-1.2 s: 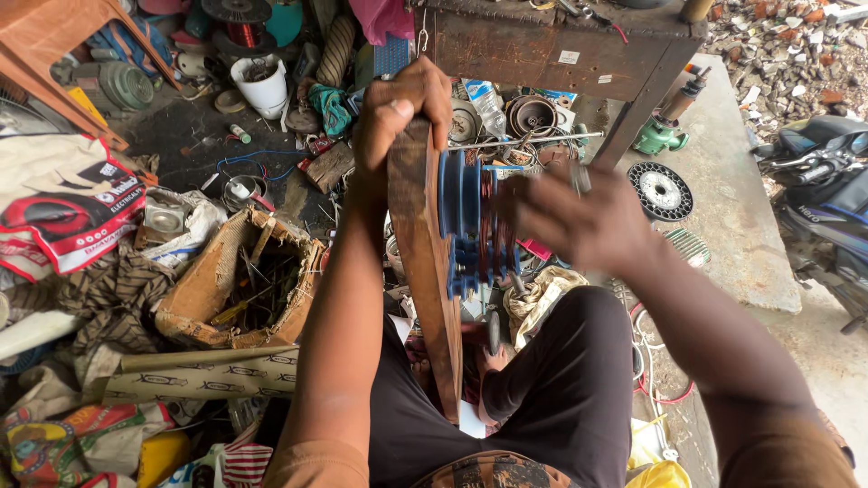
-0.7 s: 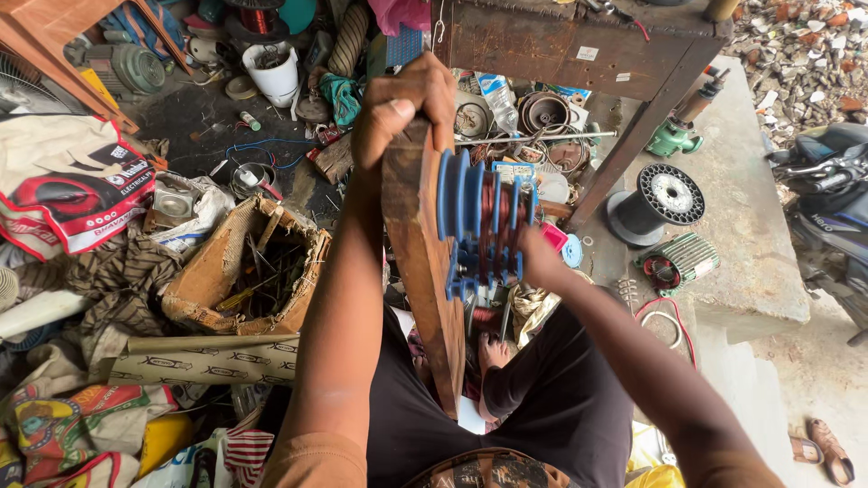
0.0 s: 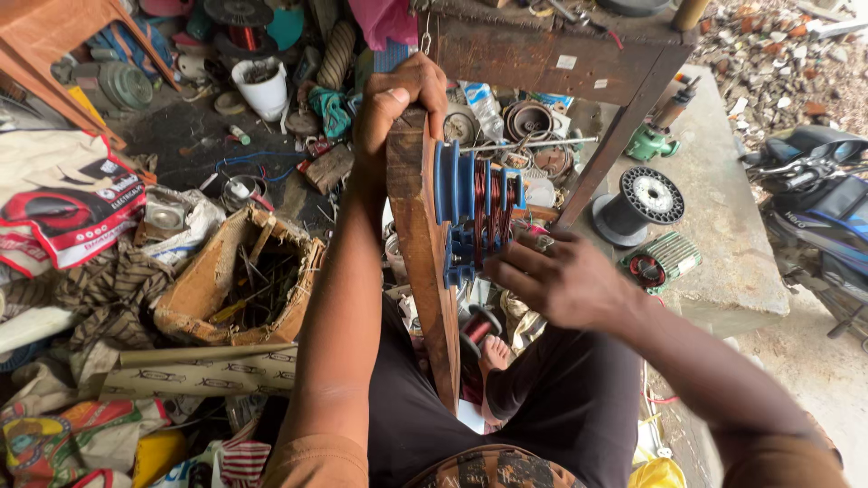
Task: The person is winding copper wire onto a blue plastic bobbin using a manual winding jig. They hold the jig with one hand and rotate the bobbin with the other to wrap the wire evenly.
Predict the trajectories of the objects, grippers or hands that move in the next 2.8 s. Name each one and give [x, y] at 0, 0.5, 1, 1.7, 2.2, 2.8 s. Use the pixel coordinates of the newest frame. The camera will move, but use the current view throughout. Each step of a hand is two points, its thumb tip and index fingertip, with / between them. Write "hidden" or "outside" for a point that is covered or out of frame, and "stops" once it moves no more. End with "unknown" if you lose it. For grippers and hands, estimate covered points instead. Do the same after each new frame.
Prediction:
wooden winding jig with blue bobbin: [439, 233] [439, 234] [458, 229] [359, 246] [346, 249] [360, 246]
left hand: [398, 93]/[428, 129] [419, 89]/[440, 124] [440, 106]/[456, 135] [199, 205]/[232, 157] [458, 359]/[394, 324] [432, 293]/[414, 259]
right hand: [512, 270]/[494, 261] [518, 202]/[486, 198] [520, 179]/[508, 172] [437, 280]/[427, 284] [431, 283]/[419, 279] [433, 280]/[421, 275]

